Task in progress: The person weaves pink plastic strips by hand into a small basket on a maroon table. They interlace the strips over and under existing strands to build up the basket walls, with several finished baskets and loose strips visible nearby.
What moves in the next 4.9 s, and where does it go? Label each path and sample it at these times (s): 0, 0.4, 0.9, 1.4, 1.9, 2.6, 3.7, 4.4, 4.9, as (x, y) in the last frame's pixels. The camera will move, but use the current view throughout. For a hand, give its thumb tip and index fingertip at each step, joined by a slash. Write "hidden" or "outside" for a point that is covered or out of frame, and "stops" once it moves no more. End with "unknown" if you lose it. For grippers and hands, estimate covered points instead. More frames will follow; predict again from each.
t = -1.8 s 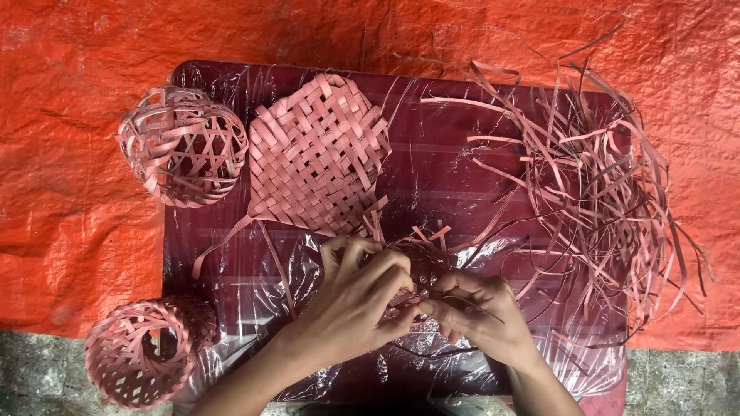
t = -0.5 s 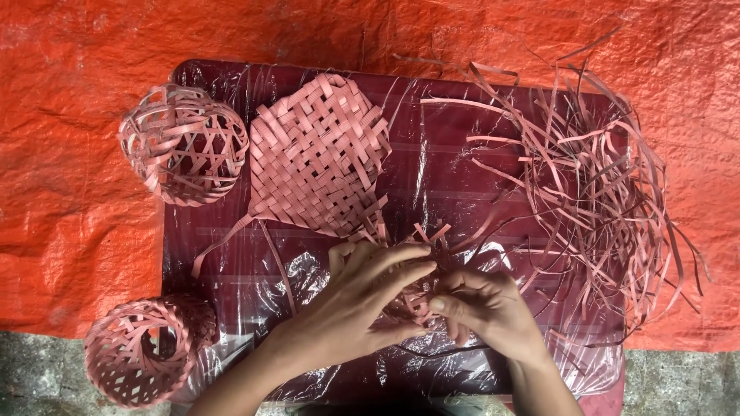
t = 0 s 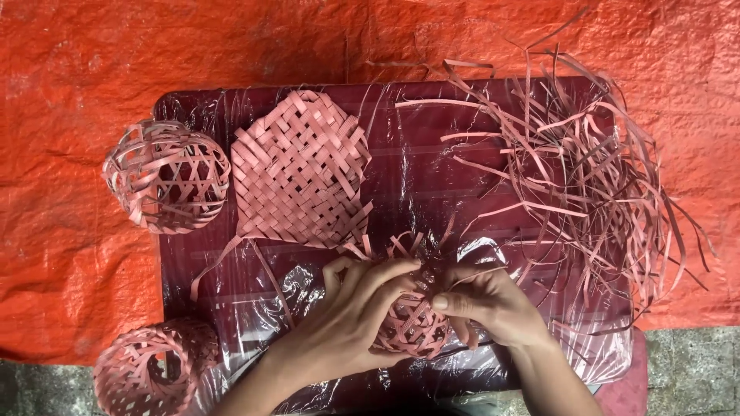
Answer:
small unfinished pink woven basket: (413, 312) (411, 317) (412, 299) (411, 281) (417, 297) (412, 294) (416, 295) (421, 289) (423, 292)
left hand: (413, 366)/(408, 279) (415, 366)/(419, 295) (401, 367)/(398, 287) (401, 323)/(387, 268) (403, 331)/(412, 276) (405, 323)/(404, 273) (407, 328)/(408, 269) (398, 319)/(403, 277) (400, 320)/(408, 276)
right hand: (440, 310)/(443, 315) (437, 312)/(434, 314) (454, 302)/(446, 298) (490, 267)/(498, 283) (442, 296)/(441, 292) (428, 290)/(433, 278) (430, 300)/(426, 284) (461, 282)/(451, 259) (443, 297)/(450, 298)

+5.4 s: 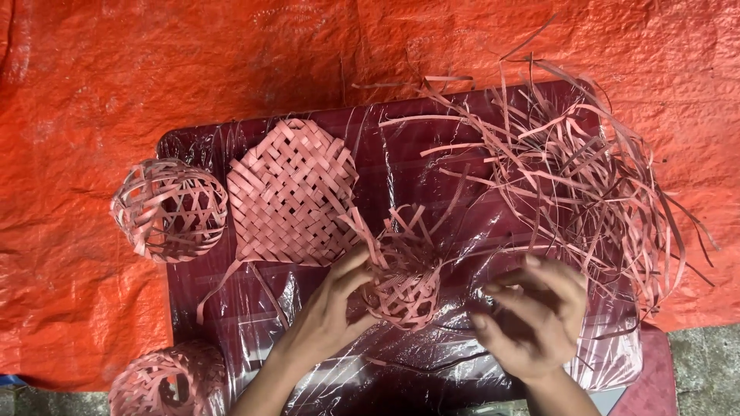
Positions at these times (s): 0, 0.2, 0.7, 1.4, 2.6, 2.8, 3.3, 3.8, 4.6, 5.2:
small unfinished pink woven basket: (402, 287) (408, 292) (408, 293) (388, 287) (400, 285) (394, 287) (384, 310) (386, 308) (389, 314) (392, 315)
left hand: (384, 318)/(370, 272) (390, 312)/(390, 291) (387, 306)/(400, 287) (372, 310)/(328, 279) (416, 342)/(367, 278) (406, 335)/(363, 269) (400, 371)/(389, 283) (403, 366)/(387, 285) (409, 351)/(397, 292) (415, 356)/(401, 295)
right hand: (480, 316)/(493, 294) (424, 327)/(426, 304) (399, 339)/(406, 289) (447, 360)/(497, 287) (411, 318)/(442, 254) (409, 319)/(442, 255) (402, 337)/(418, 279) (407, 340)/(414, 279) (408, 324)/(396, 322) (413, 327)/(401, 321)

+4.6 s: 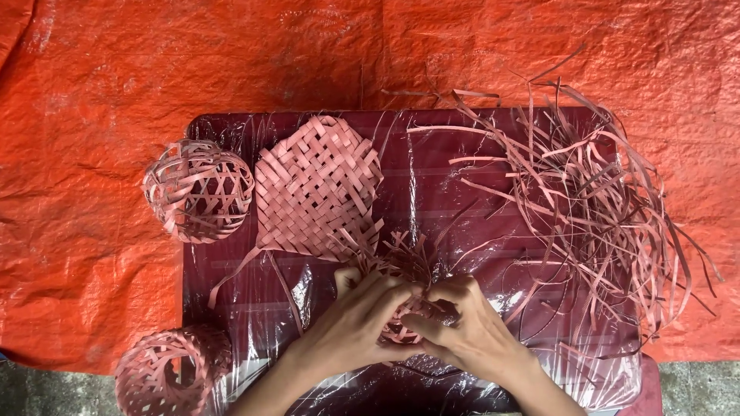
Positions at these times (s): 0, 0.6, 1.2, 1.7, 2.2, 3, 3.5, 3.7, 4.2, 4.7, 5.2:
small unfinished pink woven basket: (404, 314) (406, 315) (403, 304) (402, 301) (404, 298) (406, 321) (402, 324) (403, 331) (402, 320) (400, 314) (398, 331)
left hand: (421, 352)/(416, 292) (427, 357)/(421, 295) (400, 336)/(414, 280) (391, 321)/(409, 277) (376, 313)/(386, 284) (413, 319)/(402, 307) (402, 305)/(401, 301) (405, 316)/(402, 309) (406, 313)/(405, 308) (401, 300)/(402, 290) (406, 308)/(414, 296)
right hand: (418, 326)/(411, 322) (422, 330)/(414, 322) (418, 332)/(414, 301) (417, 330)/(412, 299) (440, 332)/(448, 284) (445, 292)/(451, 275) (453, 281)/(457, 267) (453, 274)/(453, 272) (453, 296)/(447, 283) (430, 302)/(437, 298) (425, 360)/(417, 329)

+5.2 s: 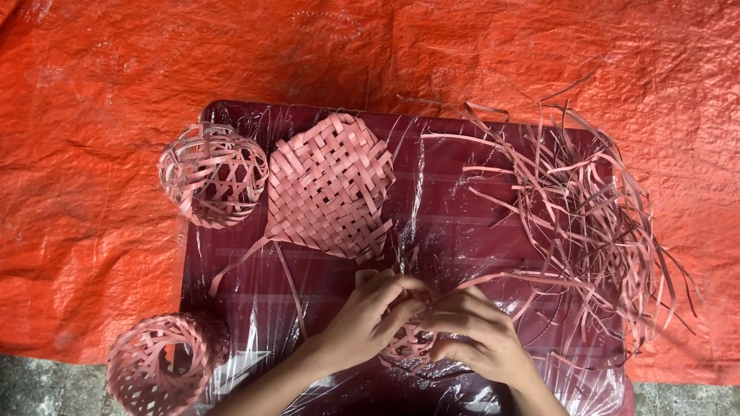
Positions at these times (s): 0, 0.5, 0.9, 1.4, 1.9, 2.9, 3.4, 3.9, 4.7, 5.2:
small unfinished pink woven basket: (407, 330) (412, 330) (415, 333) (415, 337) (416, 341) (411, 336) (411, 336) (410, 329) (423, 324) (420, 316)
left hand: (416, 309)/(424, 297) (417, 305)/(429, 300) (419, 313)/(430, 302) (423, 322)/(434, 307) (425, 327)/(435, 304) (408, 312)/(430, 284) (401, 309)/(431, 282) (396, 304)/(427, 279) (389, 330)/(416, 277) (430, 387)/(427, 274)
right hand: (433, 360)/(427, 329) (441, 325)/(440, 316) (439, 319)/(440, 312) (435, 327)/(441, 318) (433, 339)/(436, 327) (431, 331)/(430, 321) (419, 337)/(417, 331) (441, 321)/(436, 311) (437, 321)/(434, 308) (438, 313)/(436, 298)

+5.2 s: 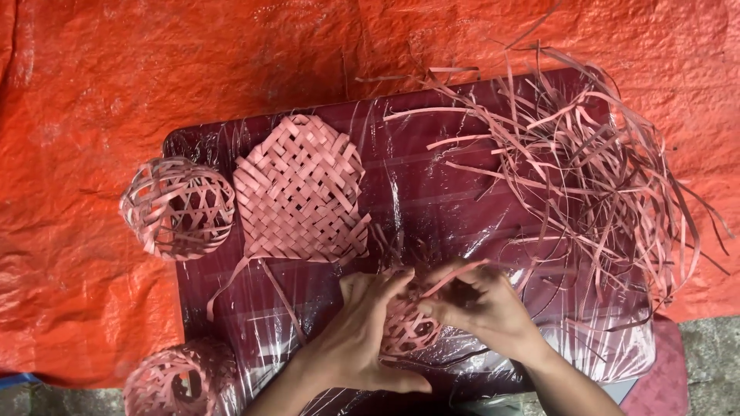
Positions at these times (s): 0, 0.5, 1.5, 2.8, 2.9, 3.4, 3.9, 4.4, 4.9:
small unfinished pink woven basket: (406, 318) (409, 312) (400, 272) (412, 263) (412, 263) (406, 288) (387, 307) stops
left hand: (424, 391)/(408, 271) (428, 357)/(401, 270) (413, 347)/(370, 241) (376, 316)/(362, 322) (373, 314)/(362, 321) (365, 295)/(354, 269) (366, 286)/(363, 269) (358, 299)/(363, 299) (367, 299)/(369, 306)
right hand: (424, 312)/(420, 296) (433, 305)/(426, 285) (424, 311)/(418, 255) (434, 305)/(442, 244) (432, 306)/(441, 243) (431, 316)/(421, 270) (418, 328)/(397, 306) (418, 324)/(394, 311) (418, 324)/(394, 312)

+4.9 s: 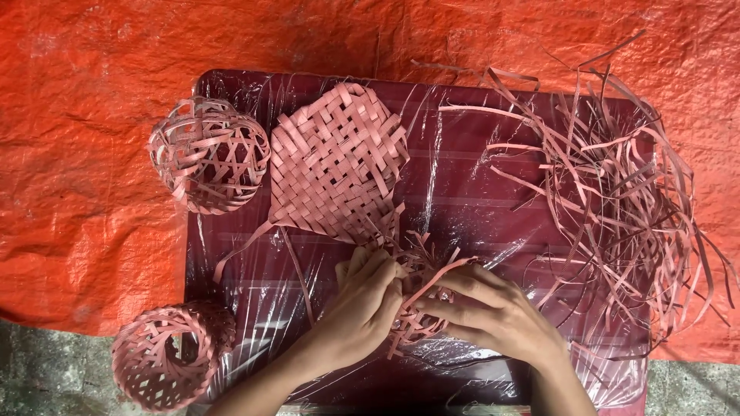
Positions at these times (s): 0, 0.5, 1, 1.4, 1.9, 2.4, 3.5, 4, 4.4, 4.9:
small unfinished pink woven basket: (416, 300) (414, 300) (416, 296) (415, 300) (419, 293) (416, 296) (421, 275) (425, 303) (420, 307) (431, 314)
left hand: (398, 291)/(397, 298) (418, 318)/(404, 297) (410, 303)/(394, 293) (416, 314)/(398, 307) (391, 287)/(405, 262) (390, 299)/(405, 288) (405, 283)/(411, 261) (418, 301)/(428, 291) (418, 298)/(414, 303) (430, 306)/(425, 309)
right hand: (440, 324)/(425, 309) (441, 324)/(426, 305) (437, 325)/(424, 303) (436, 330)/(422, 309) (443, 318)/(438, 292) (444, 319)/(434, 296) (437, 333)/(451, 283) (453, 297)/(453, 280) (450, 298)/(460, 268) (457, 291)/(476, 272)

